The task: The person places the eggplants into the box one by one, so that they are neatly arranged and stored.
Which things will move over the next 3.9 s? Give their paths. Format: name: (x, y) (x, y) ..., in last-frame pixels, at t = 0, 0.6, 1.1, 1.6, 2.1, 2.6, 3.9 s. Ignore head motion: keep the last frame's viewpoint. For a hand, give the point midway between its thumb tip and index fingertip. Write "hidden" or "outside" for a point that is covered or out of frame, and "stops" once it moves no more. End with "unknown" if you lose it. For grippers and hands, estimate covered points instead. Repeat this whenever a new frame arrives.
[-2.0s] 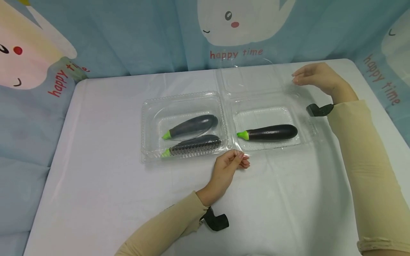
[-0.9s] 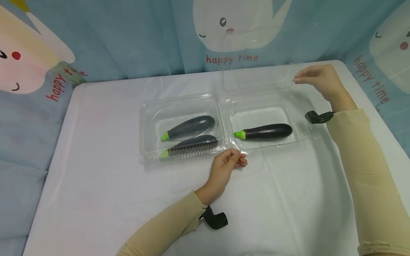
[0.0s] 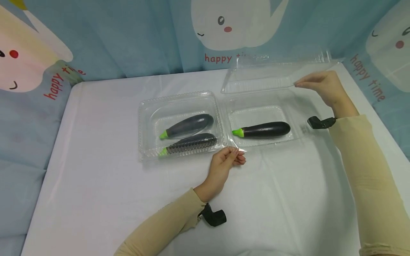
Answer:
clear plastic clamshell box: (265, 110) (269, 112) (270, 115) (270, 116) (269, 116) (268, 117) (266, 112)
right hand: (295, 82) (299, 87) (296, 90) (296, 92) (295, 93) (296, 94) (296, 102)

